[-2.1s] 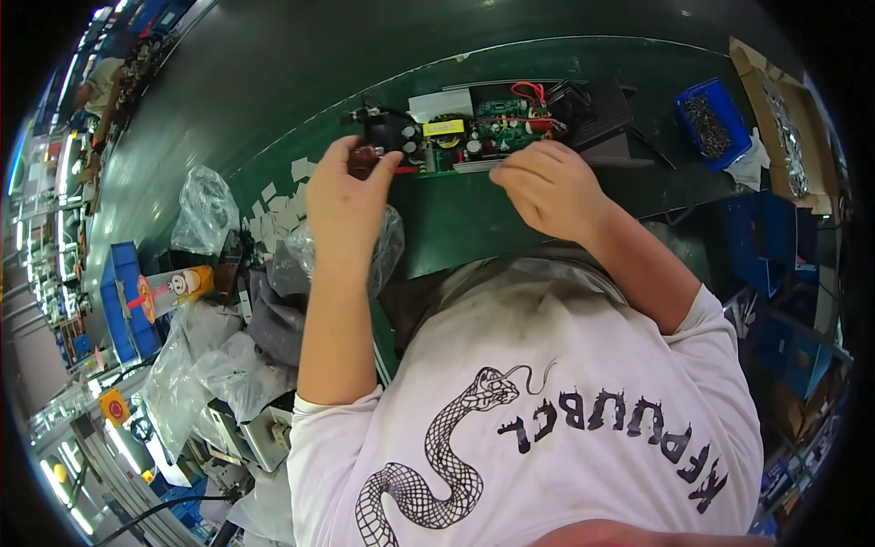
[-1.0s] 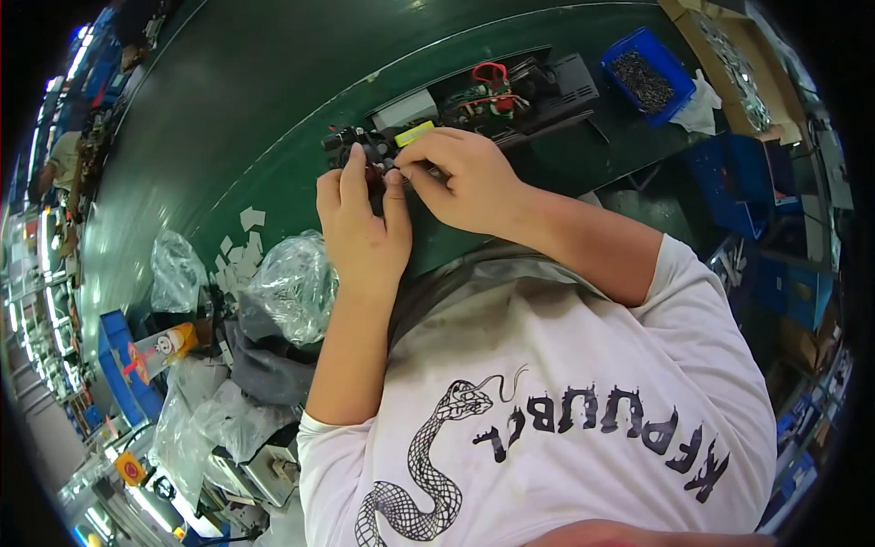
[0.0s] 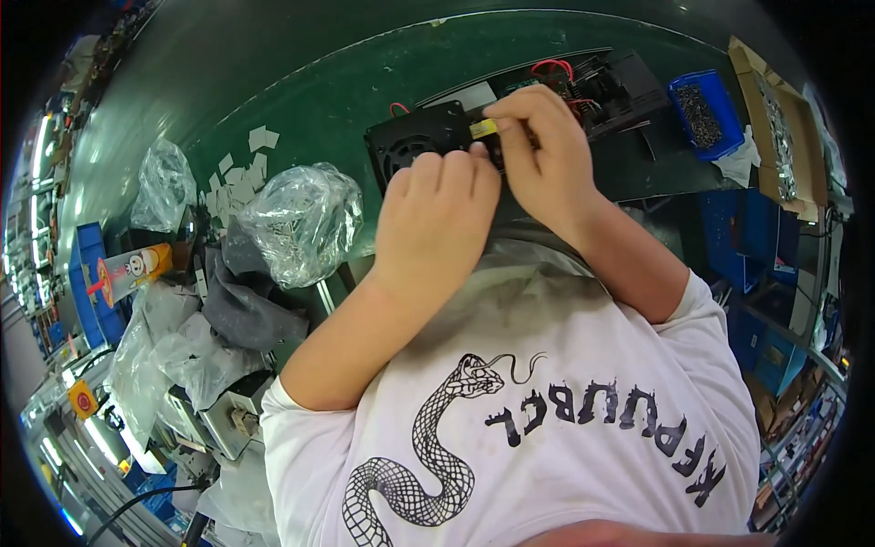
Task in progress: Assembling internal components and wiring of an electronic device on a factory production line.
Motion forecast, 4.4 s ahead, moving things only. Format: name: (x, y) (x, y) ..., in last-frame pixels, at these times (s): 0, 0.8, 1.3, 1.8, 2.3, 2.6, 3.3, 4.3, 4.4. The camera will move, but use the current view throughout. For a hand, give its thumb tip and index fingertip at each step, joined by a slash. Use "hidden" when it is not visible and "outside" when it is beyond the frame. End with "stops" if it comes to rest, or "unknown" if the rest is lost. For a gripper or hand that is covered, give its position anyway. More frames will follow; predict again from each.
open black power inverter with circuit board: (509, 120) (505, 135) (523, 136) (503, 147) (497, 165) (486, 172) (499, 149) (516, 159) (517, 160)
left hand: (471, 192)/(477, 156) (389, 159)/(372, 102) (442, 194)/(408, 109) (442, 220)/(357, 138) (447, 296)/(381, 177) (440, 302)/(396, 215) (474, 271)/(437, 182) (424, 246)/(413, 152) (424, 248)/(414, 151)
right hand: (504, 120)/(493, 114) (483, 114)/(475, 119) (457, 151)/(446, 157) (502, 217)/(485, 208) (514, 191)/(488, 176) (527, 189)/(497, 171) (523, 180)/(504, 173) (622, 223)/(625, 228) (626, 221)/(629, 225)

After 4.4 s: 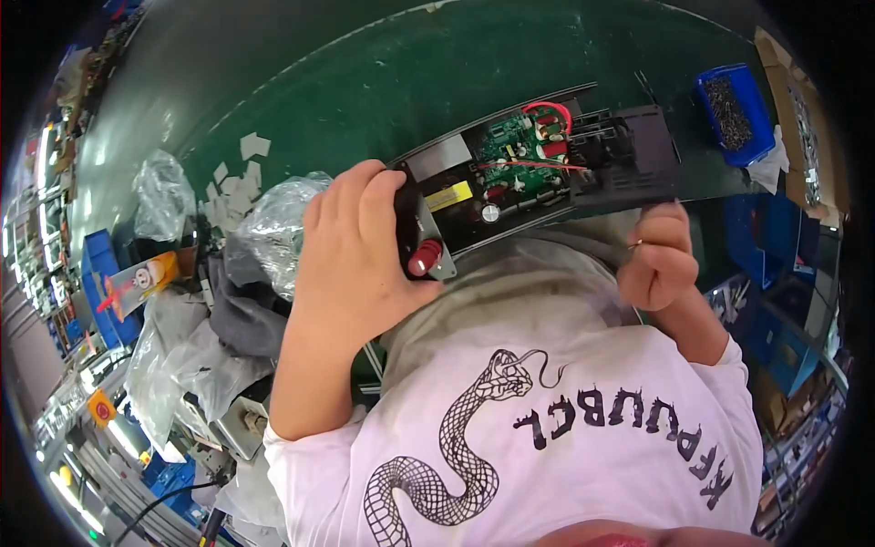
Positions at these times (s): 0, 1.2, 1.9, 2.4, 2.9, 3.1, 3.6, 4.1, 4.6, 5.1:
open black power inverter with circuit board: (520, 171) (516, 182) (506, 188) (504, 188) (501, 191) (500, 189) (497, 189) (509, 189) stops
left hand: (423, 266)/(402, 171) (430, 275)/(398, 180) (409, 292)/(382, 205) (400, 285)/(375, 213) (393, 288)/(386, 229) (393, 288)/(376, 239) (390, 292)/(372, 246) (405, 290)/(399, 231) (411, 279)/(415, 215) (417, 277)/(427, 214)
right hand: (641, 235)/(643, 246) (674, 141)/(651, 118) (674, 124)/(663, 119) (673, 123)/(667, 126) (671, 128)/(673, 141) (668, 126)/(666, 124) (652, 130)/(652, 111) (643, 130)/(644, 112) stops

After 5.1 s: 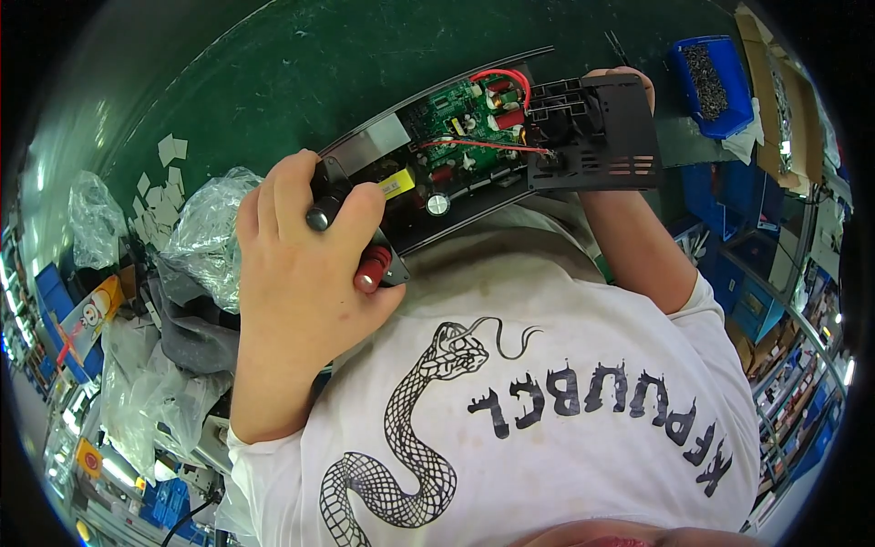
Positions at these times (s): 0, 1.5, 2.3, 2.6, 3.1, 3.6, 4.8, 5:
open black power inverter with circuit board: (465, 159) (439, 117) (431, 137) (431, 137) (431, 137) (431, 137) (421, 144) (422, 144)
left hand: (366, 270)/(370, 201) (460, 193)/(455, 178) (488, 281)/(492, 278) (472, 263)/(472, 256) (474, 257)/(482, 253) (467, 252)/(489, 223) (443, 199)/(460, 174) (439, 198)/(458, 175)
right hand: (613, 89)/(611, 74) (635, 98)/(610, 75) (609, 193)/(611, 181) (479, 236)/(465, 221) (483, 237)/(473, 218) (483, 216)/(486, 208) (505, 182)/(493, 167) (505, 183)/(492, 168)

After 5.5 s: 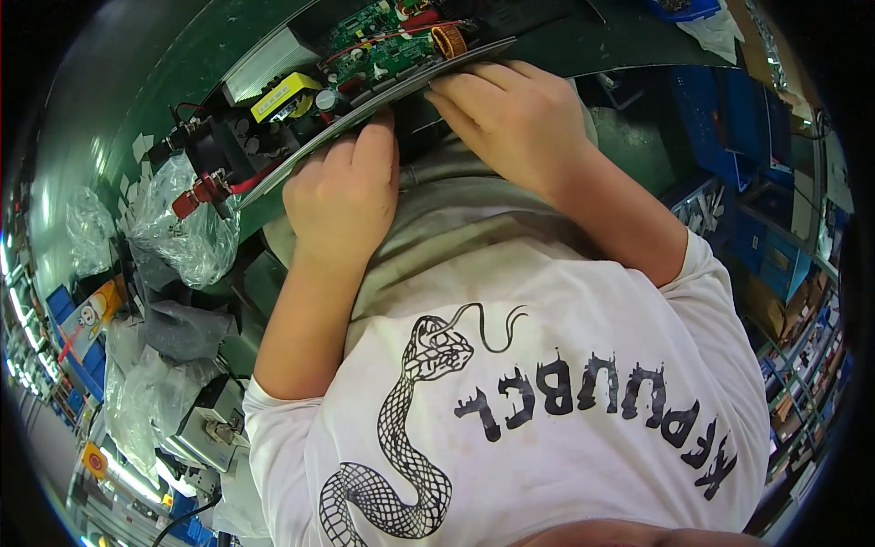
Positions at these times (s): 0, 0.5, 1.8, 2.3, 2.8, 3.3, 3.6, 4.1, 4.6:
open black power inverter with circuit board: (342, 79) (347, 82) (350, 59) (353, 74) (328, 84) (331, 87) (328, 82) (332, 76) (335, 72)
metal tweezers: outside outside outside outside (490, 99) (478, 107) (496, 105) (479, 113) (474, 108)
left hand: (381, 137)/(384, 124) (387, 138)/(381, 142) (374, 141)/(375, 120) (363, 151)/(356, 137) (357, 155)/(351, 142) (358, 148)/(347, 133) (374, 139)/(361, 117) (392, 109)/(395, 89) (409, 120)/(389, 86)
right hand: (446, 104)/(444, 90) (448, 83)/(447, 50) (469, 107)/(464, 69) outside (506, 96)/(484, 70) (517, 84)/(494, 66) (528, 74)/(522, 55) (518, 89)/(518, 77) (508, 90)/(518, 72)

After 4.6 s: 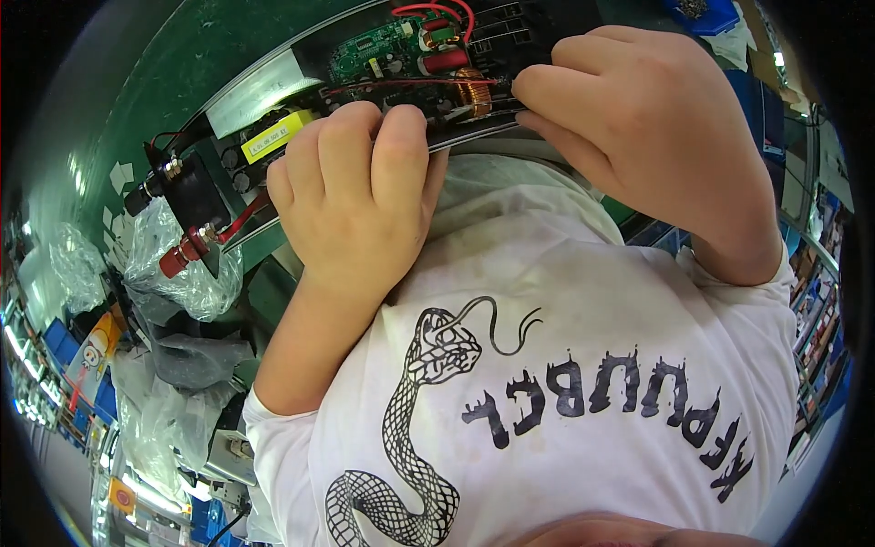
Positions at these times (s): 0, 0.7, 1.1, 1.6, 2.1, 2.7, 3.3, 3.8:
metal tweezers: (485, 109) (488, 105) (483, 111) (479, 116) (483, 113) (475, 118) (454, 110) hidden
left hand: (428, 135)/(413, 105) (428, 140)/(413, 106) (425, 139)/(411, 105) (423, 141)/(410, 108) (419, 147)/(414, 106) (423, 154)/(413, 138) (374, 172)/(366, 139) (369, 171)/(367, 145)
right hand: (544, 115)/(559, 99) (548, 111)/(556, 97) (554, 122)/(550, 109) (542, 123)/(549, 112) (537, 114)/(560, 103) (541, 124)/(551, 119) (514, 103)/(508, 85) (482, 138)/(492, 129)

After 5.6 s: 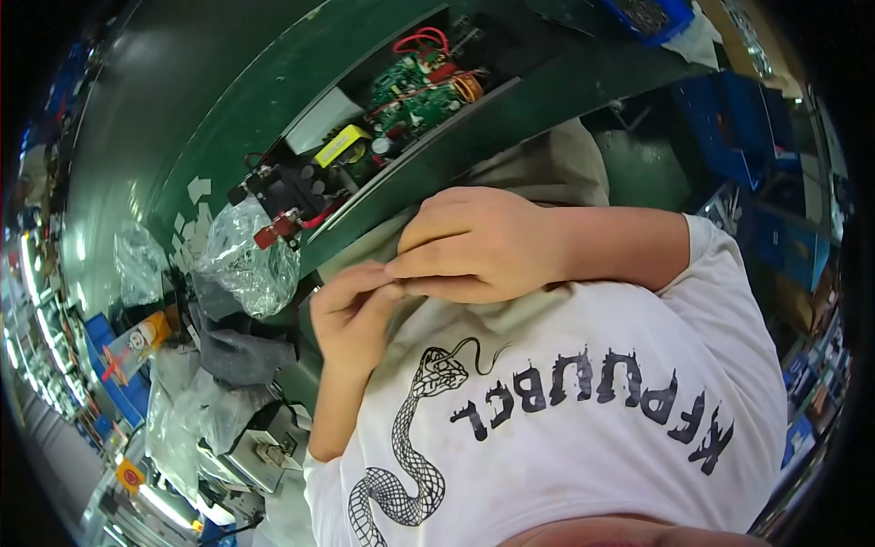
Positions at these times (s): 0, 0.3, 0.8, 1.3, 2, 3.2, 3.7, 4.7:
open black power inverter with circuit board: (383, 130) (383, 130) (383, 130) (391, 126) (385, 123) outside outside outside
left hand: (373, 289)/(370, 278) (408, 272)/(412, 267) (345, 235)/(364, 253) (325, 235)/(354, 259) (339, 236)/(367, 264) (375, 222)/(387, 236) (379, 229)/(387, 214) (363, 225)/(330, 186)
right hand: (423, 282)/(403, 273) (439, 280)/(421, 268) (403, 191)/(402, 186) (409, 189)/(398, 185) (416, 192)/(404, 182) (308, 32)/(300, 20) (251, 68)/(217, 51) (718, 53)/(711, 50)

